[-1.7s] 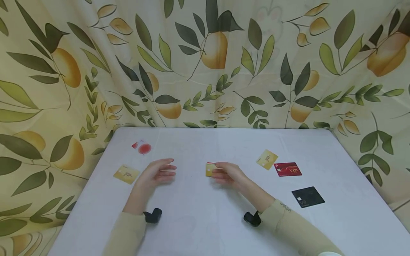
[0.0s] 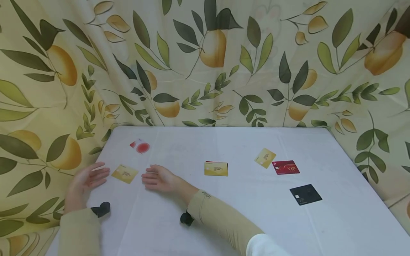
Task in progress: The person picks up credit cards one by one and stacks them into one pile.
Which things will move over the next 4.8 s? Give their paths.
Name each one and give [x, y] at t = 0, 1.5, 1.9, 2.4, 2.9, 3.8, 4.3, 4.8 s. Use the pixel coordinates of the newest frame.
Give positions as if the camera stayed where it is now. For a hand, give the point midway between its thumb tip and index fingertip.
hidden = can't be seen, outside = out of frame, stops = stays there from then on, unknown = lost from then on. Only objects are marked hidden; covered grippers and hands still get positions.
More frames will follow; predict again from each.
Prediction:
gold VIP card: [125, 174] [128, 174] [129, 174] [133, 172] [138, 169] [154, 162] [169, 160] [187, 159]
left hand: [111, 163] [120, 166] [122, 167] [128, 169] [135, 169] [149, 164] [163, 163] [181, 161]
right hand: [156, 168] [156, 168] [157, 167] [160, 164] [163, 163] [174, 160] [188, 158] [206, 159]

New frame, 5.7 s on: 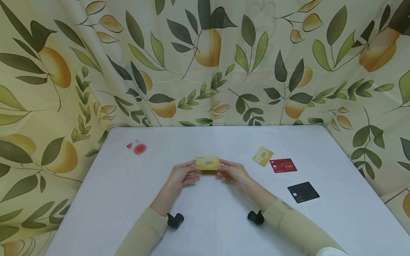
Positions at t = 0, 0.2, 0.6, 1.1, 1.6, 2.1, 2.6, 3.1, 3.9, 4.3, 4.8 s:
left hand: [203, 164] [206, 165] [210, 167] [210, 168] [211, 168] [210, 168] [210, 168] [210, 168] [176, 157] [148, 149] [135, 143]
right hand: [226, 164] [229, 165] [232, 166] [232, 168] [232, 168] [232, 168] [232, 168] [232, 169] [215, 159] [199, 158] [182, 154]

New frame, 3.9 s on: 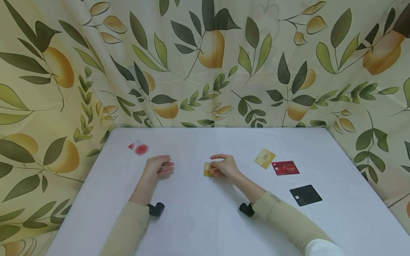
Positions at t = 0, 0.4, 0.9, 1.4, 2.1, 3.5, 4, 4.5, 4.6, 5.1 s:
white card with red circles: [138, 148] [138, 148] [138, 148] [138, 148] [138, 148] [149, 151] [149, 152] stops
left hand: [177, 158] [150, 150] [137, 144] [135, 141] [129, 137] [142, 140] [144, 141] stops
right hand: [217, 161] [201, 160] [184, 156] [173, 155] [168, 154] [171, 153] [173, 153] [175, 152] stops

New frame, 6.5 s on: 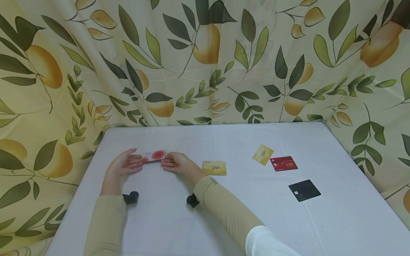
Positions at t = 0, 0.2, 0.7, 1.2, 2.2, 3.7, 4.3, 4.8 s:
white card with red circles: [154, 156] [154, 157] [157, 157] [158, 156] [175, 156] [211, 163] [215, 165] [215, 167]
left hand: [148, 153] [151, 156] [154, 160] [156, 160] [173, 161] [209, 166] [213, 168] [212, 168]
right hand: [172, 156] [172, 157] [173, 158] [175, 157] [193, 156] [229, 164] [233, 167] [233, 167]

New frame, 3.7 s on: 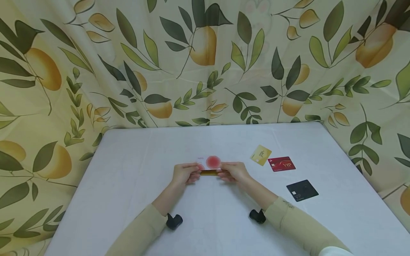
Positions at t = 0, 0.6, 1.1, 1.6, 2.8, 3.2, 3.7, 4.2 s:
left hand: [207, 166] [211, 168] [210, 169] [209, 170] [209, 166] [221, 162] [241, 160] [249, 157]
right hand: [227, 165] [231, 168] [231, 168] [231, 169] [234, 163] [253, 151] [275, 145] [285, 142]

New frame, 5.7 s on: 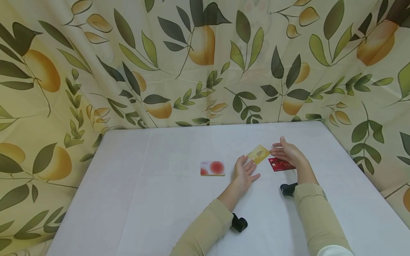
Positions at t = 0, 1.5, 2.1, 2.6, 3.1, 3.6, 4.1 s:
gold VIP card: [258, 154] [257, 154] [257, 155] [253, 155] [251, 151] [244, 152] [237, 156]
left hand: [253, 156] [250, 156] [249, 157] [249, 156] [248, 155] [241, 154] [233, 157]
right hand: [283, 140] [279, 143] [276, 148] [273, 149] [269, 150] [265, 152] [257, 157]

